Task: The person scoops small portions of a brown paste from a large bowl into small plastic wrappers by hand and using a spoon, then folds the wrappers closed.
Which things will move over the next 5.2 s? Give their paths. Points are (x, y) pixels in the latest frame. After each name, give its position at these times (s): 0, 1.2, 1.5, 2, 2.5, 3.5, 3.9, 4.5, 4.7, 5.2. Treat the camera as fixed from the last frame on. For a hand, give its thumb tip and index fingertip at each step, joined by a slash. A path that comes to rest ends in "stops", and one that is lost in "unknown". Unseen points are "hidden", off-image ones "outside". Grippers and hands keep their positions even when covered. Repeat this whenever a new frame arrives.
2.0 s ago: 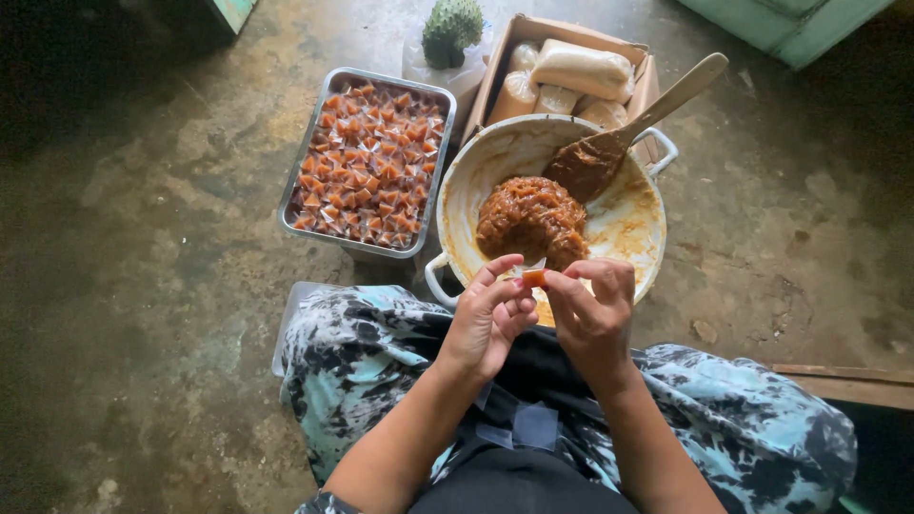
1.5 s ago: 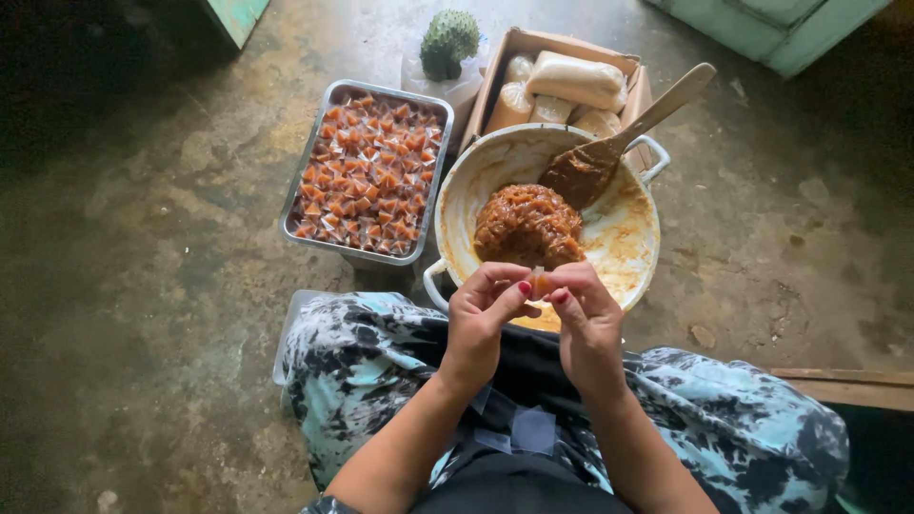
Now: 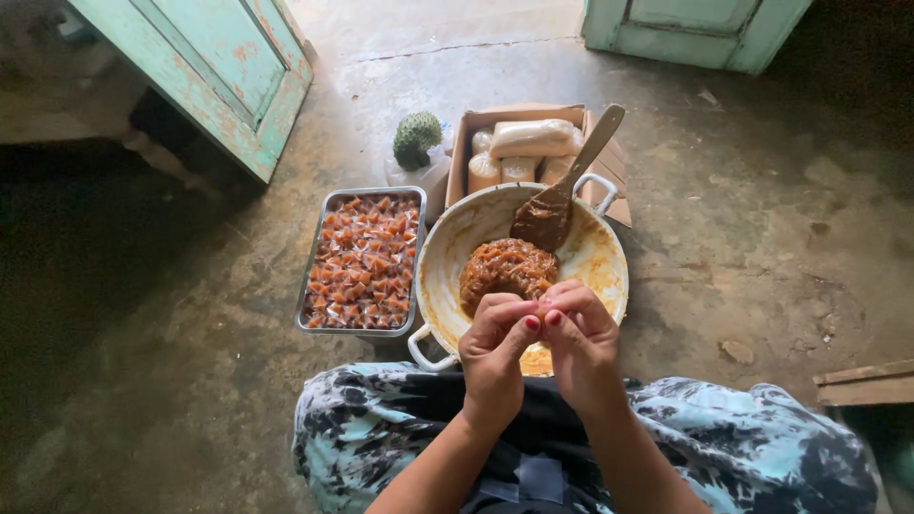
small metal spoon: hidden (560, 345) (560, 345) (546, 322) (500, 295) (501, 300) (503, 301) (500, 304) (501, 300) (503, 317)
small clear plastic wrapper with brown paste: (541, 304) (431, 278) hidden hidden hidden hidden hidden hidden hidden hidden
left hand: (535, 321)/(537, 309) (416, 281)/(418, 279) (342, 224)/(334, 228) (376, 269)/(373, 252) (361, 281)/(368, 263) (476, 390)/(483, 388) (504, 433)/(508, 432) (507, 444)/(516, 443) (508, 446)/(518, 448) (510, 439)/(514, 438)
right hand: (555, 317)/(552, 314) (543, 304)/(544, 292) (581, 363)/(595, 344) (571, 329)/(569, 329) (523, 326)/(517, 299) (530, 318)/(515, 307) (531, 313)/(517, 309) (531, 314)/(517, 307) (534, 315)/(519, 302) (538, 324)/(523, 320)

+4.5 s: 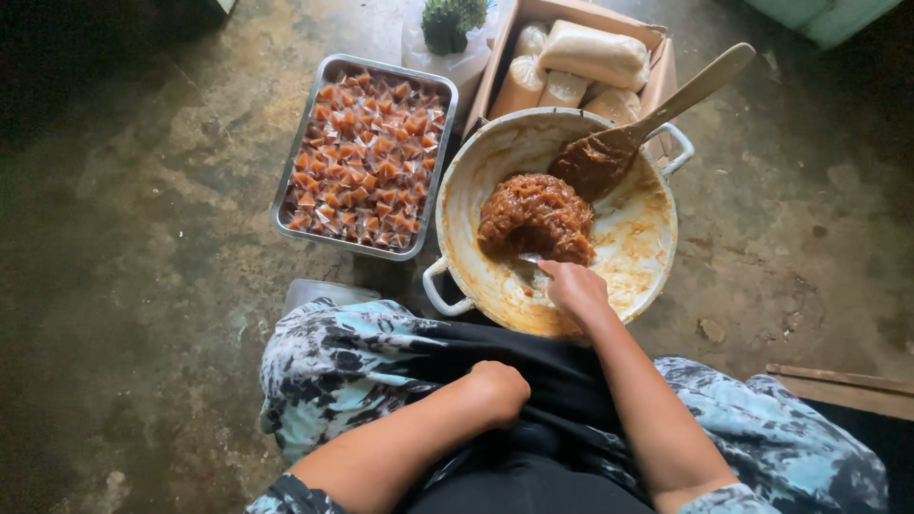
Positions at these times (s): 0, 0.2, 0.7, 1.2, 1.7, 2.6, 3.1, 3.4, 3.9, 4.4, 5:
small metal spoon: (534, 260) (535, 255) (533, 275) (538, 284) (535, 273) (559, 285) (563, 285) (579, 283) (589, 288) (589, 295) (594, 304)
left hand: (508, 405)/(514, 402) (506, 406)/(512, 406) (507, 398)/(510, 395) (506, 395)/(507, 392) (509, 399)/(510, 397) (506, 405)/(508, 406) (503, 408)/(505, 403) (505, 429)/(507, 417) (507, 420)/(521, 407) (486, 409)/(492, 400) (503, 349)/(502, 350)
right hand: (560, 276)/(539, 261) (561, 277)/(542, 256) (563, 287)/(542, 277) (560, 290)/(544, 282) (560, 290)/(546, 275) (585, 293)/(570, 287) (594, 304)/(575, 287) (602, 301)/(586, 279) (607, 306)/(592, 285) (605, 311)/(591, 291) (610, 323)/(596, 299)

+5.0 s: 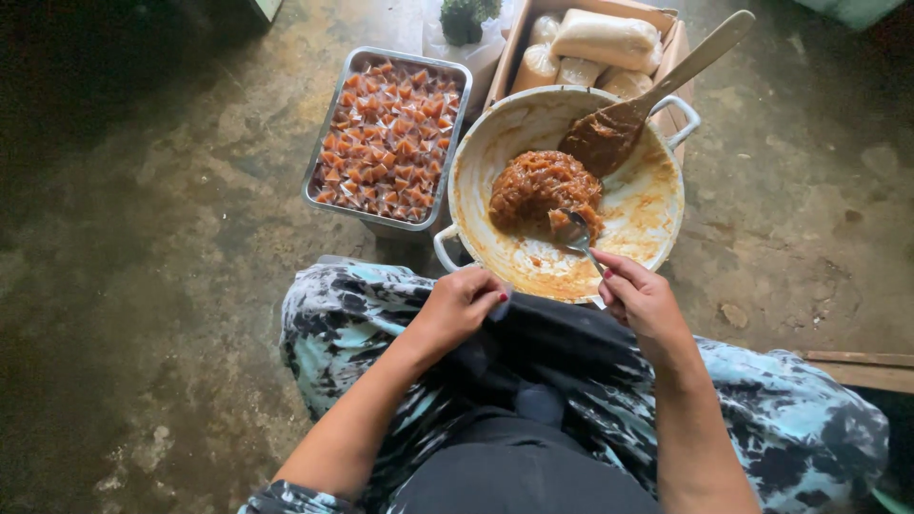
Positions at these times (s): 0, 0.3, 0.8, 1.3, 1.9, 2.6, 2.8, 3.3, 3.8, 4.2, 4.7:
small metal spoon: (587, 248) (581, 255) (532, 268) (538, 265) (590, 246) (572, 254) (572, 256) (631, 223) (590, 266) hidden hidden
small clear plastic wrapper: (498, 304) (493, 302) (471, 301) (441, 300) (559, 234) (533, 221) (534, 221) (524, 222) (528, 227) (544, 239) (550, 253)
left hand: (502, 293)/(501, 295) (491, 295)/(492, 301) (401, 342)/(421, 302) (430, 290)/(439, 271) (543, 242)/(542, 208) (528, 238)/(528, 201) (526, 236)/(526, 201) (516, 237)/(508, 202) (512, 236)/(506, 205) (525, 237)/(529, 222) (534, 250)/(544, 243)
right hand: (607, 275)/(595, 252) (602, 280)/(587, 254) (557, 293)/(541, 269) (559, 295)/(544, 264) (597, 284)/(596, 256) (578, 282)/(575, 266) (576, 282)/(573, 265) (632, 256)/(635, 230) (607, 282)/(602, 280) (555, 260)/(557, 243) (572, 263)/(555, 237)

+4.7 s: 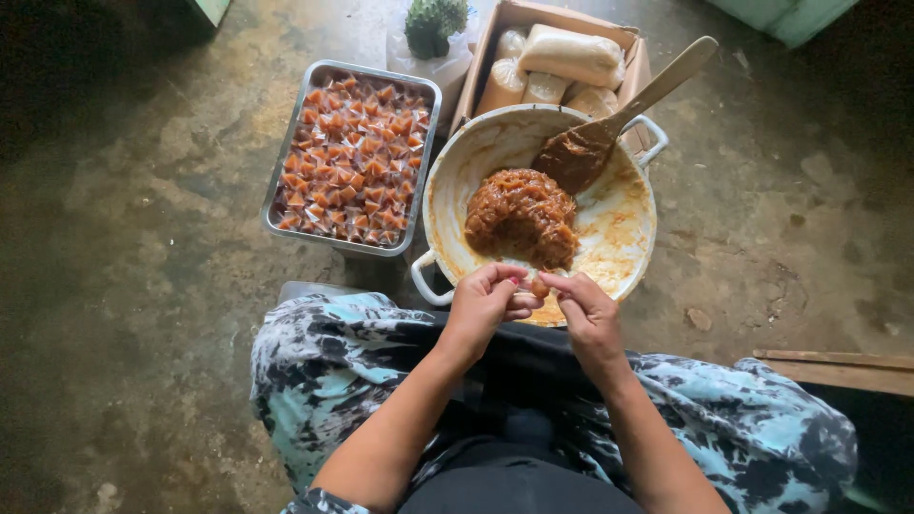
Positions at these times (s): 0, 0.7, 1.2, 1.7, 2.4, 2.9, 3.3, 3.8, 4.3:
small clear plastic wrapper: (534, 284) (548, 283) (535, 284) (550, 296) (544, 304) (534, 291) (541, 322) (549, 310) (562, 297)
left hand: (516, 280)/(526, 272) (539, 292)/(540, 269) (544, 290)/(541, 267) (545, 305)/(545, 276) (543, 307)/(547, 287) (513, 280)/(534, 268) (535, 296)/(540, 292) (542, 282)/(543, 282) (552, 271)/(554, 269)
right hand: (558, 295)/(540, 270) (571, 308)/(576, 286) (558, 302)/(563, 296) (570, 306)/(570, 264) (563, 305)/(522, 247) (549, 297)/(551, 294) (557, 294)/(554, 304) (568, 276)/(562, 298) (573, 263)/(566, 281)

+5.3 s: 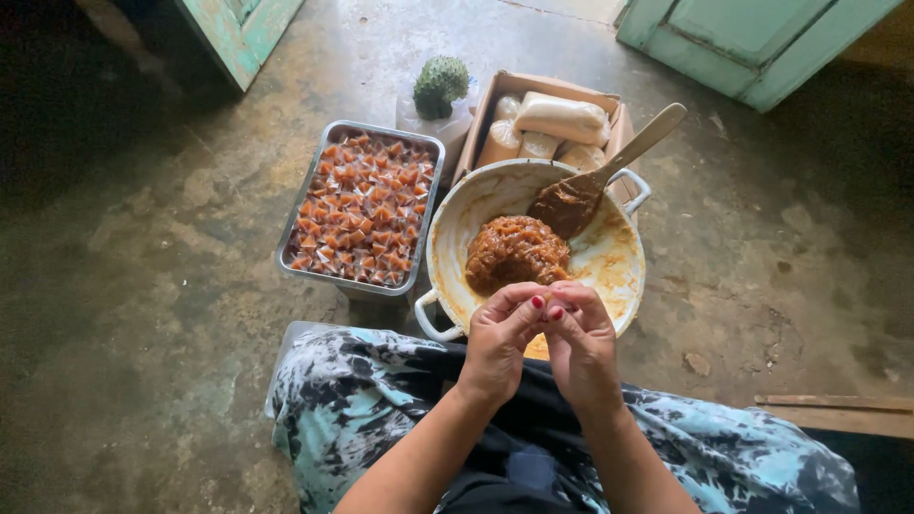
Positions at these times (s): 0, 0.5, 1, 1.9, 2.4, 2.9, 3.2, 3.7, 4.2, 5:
small clear plastic wrapper: (547, 304) (561, 302) (562, 311) (577, 306) (565, 308) (576, 306) (577, 309) (574, 302) (555, 293) (571, 302)
left hand: (543, 294)/(546, 286) (557, 304)/(559, 297) (538, 295)/(546, 290) (572, 313)/(573, 306) (537, 295)/(555, 305) (570, 320)/(574, 314) (572, 324)/(574, 322) (564, 316)/(572, 313) (547, 296)/(547, 276) (565, 305)/(563, 295)
right hand: (562, 308)/(561, 290) (577, 307)/(569, 301) (587, 306)/(572, 302) (601, 316)/(586, 294) (582, 307)/(579, 308) (588, 317)/(581, 315) (587, 319)/(580, 317) (587, 318)/(580, 319) (566, 298)/(567, 289) (584, 304)/(577, 298)

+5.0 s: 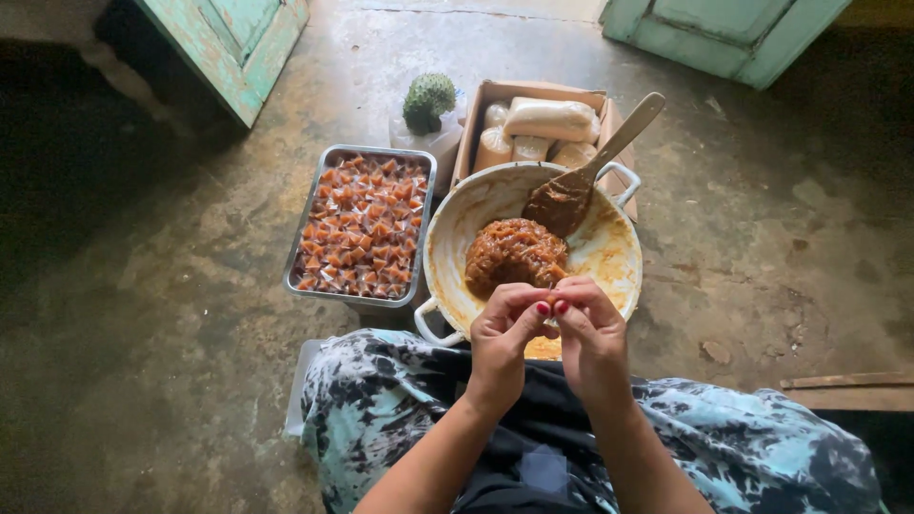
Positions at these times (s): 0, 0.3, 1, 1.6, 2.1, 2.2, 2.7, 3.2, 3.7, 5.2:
small metal spoon: hidden hidden (564, 334) (564, 334) (564, 334) (564, 334) (564, 334) (562, 316) (516, 281) (499, 280)
small clear plastic wrapper: (551, 298) (553, 304) (499, 298) hidden hidden hidden hidden hidden hidden hidden
left hand: (545, 303)/(544, 292) (548, 312)/(549, 302) (487, 297)/(485, 286) (393, 207)/(411, 199) (499, 302)/(506, 307) (491, 303)/(498, 301) (452, 311)/(461, 301) (467, 414)/(477, 403) (466, 427)/(477, 417) (462, 409)/(484, 396)
right hand: (565, 300)/(558, 295) (567, 309)/(560, 308) (568, 300)/(566, 284) (604, 308)/(603, 308) (594, 509)/(555, 504) outside (591, 322)/(593, 320) (572, 325)/(583, 320) (551, 305)/(541, 293) (538, 305)/(512, 282)

